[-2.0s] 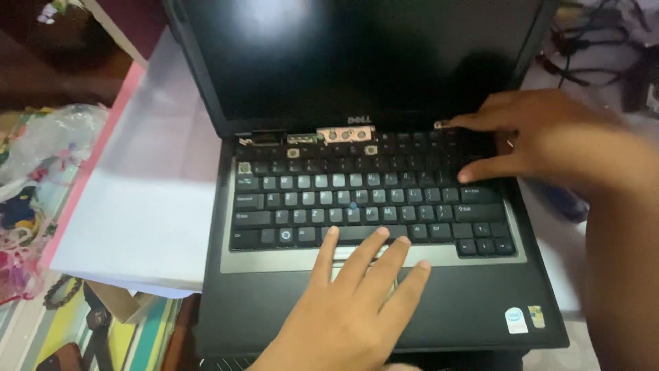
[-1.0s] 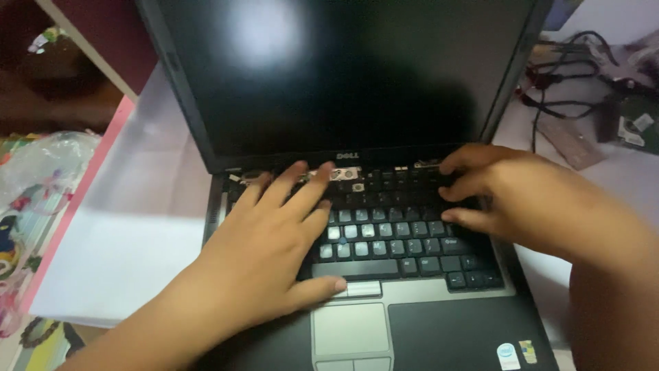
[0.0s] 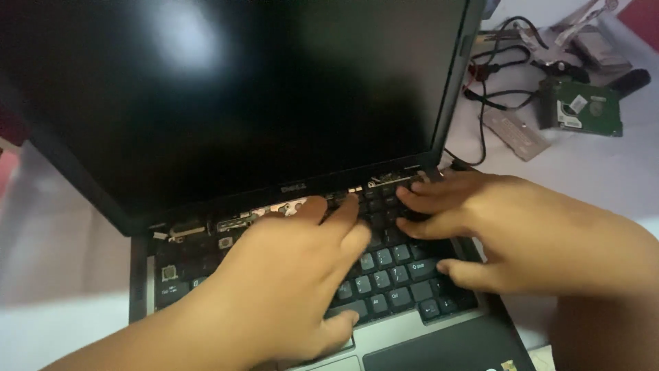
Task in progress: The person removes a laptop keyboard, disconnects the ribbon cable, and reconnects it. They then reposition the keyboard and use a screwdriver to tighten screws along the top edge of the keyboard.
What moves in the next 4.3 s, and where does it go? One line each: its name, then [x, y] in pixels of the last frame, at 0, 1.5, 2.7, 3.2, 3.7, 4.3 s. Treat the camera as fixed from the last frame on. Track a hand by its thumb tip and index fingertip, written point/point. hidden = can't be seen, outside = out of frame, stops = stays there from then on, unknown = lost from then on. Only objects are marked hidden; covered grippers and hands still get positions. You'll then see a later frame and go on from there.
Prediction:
left hand: [359, 321]/[354, 240] [376, 330]/[397, 219] [360, 355]/[334, 252] [358, 350]/[314, 231] [364, 343]/[300, 230] [358, 330]/[332, 220]
right hand: [451, 271]/[404, 228] [412, 180]/[457, 206] [388, 192]/[432, 185] [369, 206]/[379, 186] [395, 251]/[350, 212] [425, 264]/[386, 206]

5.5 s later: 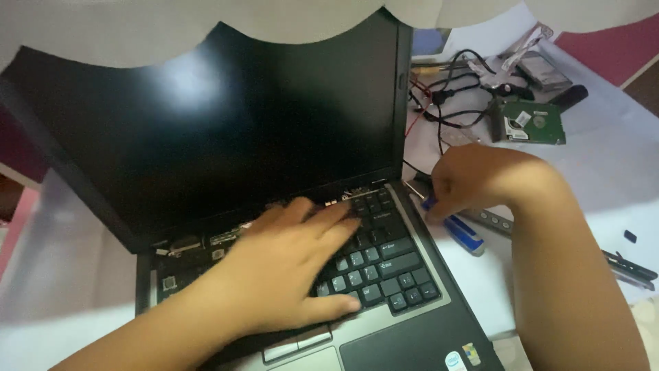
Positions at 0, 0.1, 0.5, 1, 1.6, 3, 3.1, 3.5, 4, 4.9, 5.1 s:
blue screwdriver: [453, 225] [453, 222] [464, 170] [434, 133] [427, 136] [422, 133] [431, 125] [457, 182] [453, 159] [533, 187] [476, 162]
black Dell laptop: [278, 222] [278, 222] [278, 222] [279, 225] [278, 229] [275, 241] [272, 240] [270, 233] stops
long gray hinge cover strip: [505, 225] [505, 225] [505, 225] [505, 225] [505, 225] [505, 225] [505, 225] [484, 265] [505, 185] [522, 195] [522, 195]
left hand: [358, 304]/[355, 223] [373, 311]/[368, 225] [366, 312]/[373, 229] [381, 307]/[376, 234] [181, 284]/[156, 252] [280, 322]/[265, 254] [307, 321]/[276, 260] [309, 312]/[290, 237] [307, 315]/[289, 239] [303, 341]/[291, 243] [308, 340]/[300, 222]
right hand: [431, 222]/[453, 214] [431, 219]/[453, 213] [455, 155]/[466, 175] [396, 145]/[400, 127] [392, 142]/[384, 118] [387, 131]/[391, 132] [395, 130]/[408, 140] [436, 225]/[458, 219] [450, 194]/[440, 144] [471, 136]/[506, 166] [431, 192]/[440, 191]

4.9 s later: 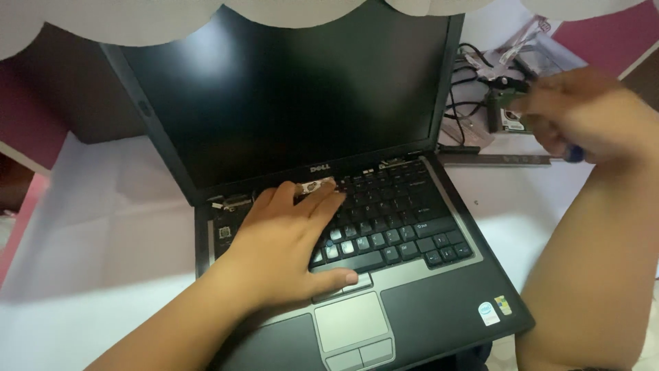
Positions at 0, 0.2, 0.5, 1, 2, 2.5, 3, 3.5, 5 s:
blue screwdriver: [568, 150] [514, 129] [432, 154] [424, 152] [454, 149] [430, 156] [417, 159] [465, 125] [499, 132]
left hand: [354, 279]/[342, 196] [359, 278]/[351, 178] [372, 240]/[357, 179] [368, 239]/[367, 171] [372, 240]/[369, 174] [371, 240]/[366, 177] [348, 214]/[355, 181] [382, 231]/[394, 184] [392, 237]/[401, 181]
right hand: [510, 105]/[544, 130] [471, 155]/[477, 157] [415, 173]/[399, 168] [416, 168]/[400, 169] [446, 162]/[419, 165] [424, 167]/[397, 165] [413, 170]/[391, 173] [442, 150]/[418, 150] [477, 146]/[477, 162]

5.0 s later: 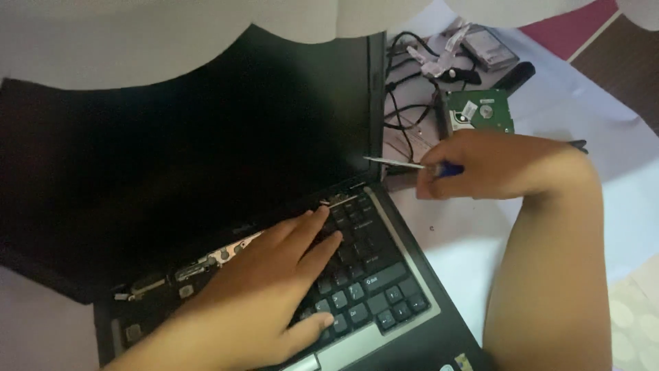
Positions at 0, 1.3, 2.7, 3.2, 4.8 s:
blue screwdriver: [445, 169] [405, 198] hidden hidden [456, 192]
left hand: [333, 319]/[340, 236] [329, 314]/[328, 225] [323, 324]/[331, 243] [248, 342]/[237, 271] [69, 273]/[76, 248]
right hand: [421, 191]/[424, 202] [382, 211]/[364, 198] [367, 230]/[359, 210] [369, 257]/[354, 222] [446, 205]/[458, 180]

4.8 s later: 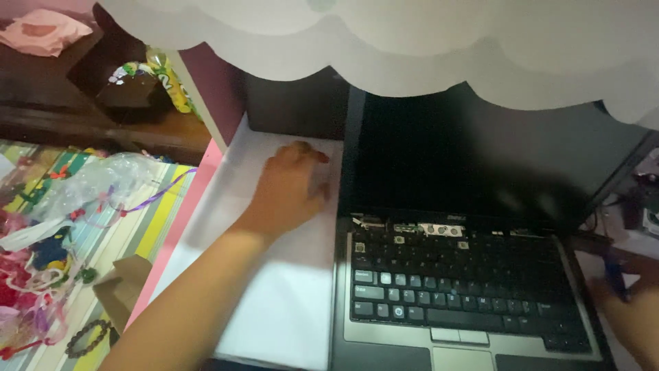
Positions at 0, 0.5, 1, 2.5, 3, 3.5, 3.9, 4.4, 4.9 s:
blue screwdriver: [615, 273] [609, 286] [603, 301] [379, 257] [383, 248] [488, 231] [537, 208] [547, 217] [555, 229]
orange bit case with clear lid: [321, 180] [315, 201] [307, 221] [306, 224] [306, 224] [307, 205] [301, 204] stops
small black screw: hidden hidden [306, 260] [306, 260] [302, 247] [361, 257] [402, 244] [422, 239] [419, 241]
left hand: [323, 190]/[330, 177] [301, 223]/[289, 218] [295, 306]/[279, 301] [302, 314]/[291, 246] [302, 311]/[291, 246] [294, 273]/[284, 228] [394, 214]/[417, 184] [423, 248]/[424, 225] [418, 244]/[420, 237]

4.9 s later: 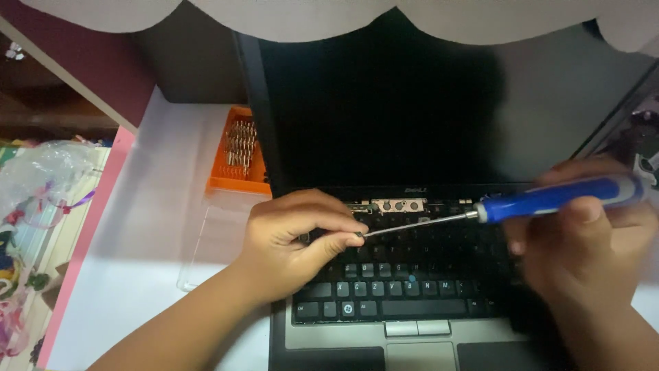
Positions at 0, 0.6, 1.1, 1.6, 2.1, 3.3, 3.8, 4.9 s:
blue screwdriver: [530, 203] [531, 201] [529, 215] [513, 237] [513, 219] [507, 150] [499, 156] [487, 164]
small black screw: [361, 235] [362, 232] [365, 231] [371, 233] [376, 227] [415, 187] hidden hidden
left hand: [360, 239]/[362, 230] [363, 239]/[363, 227] [366, 239]/[366, 228] [367, 240]/[367, 230] [370, 236]/[371, 225] [442, 319]/[430, 217] [441, 325]/[443, 232] [443, 325]/[447, 236]
right hand: [567, 197]/[548, 182] [567, 201]/[542, 186] [545, 220]/[550, 200] [512, 257]/[537, 234] [509, 242]/[490, 207] [478, 167]/[483, 144] [462, 171]/[474, 150] [451, 181]/[463, 157]

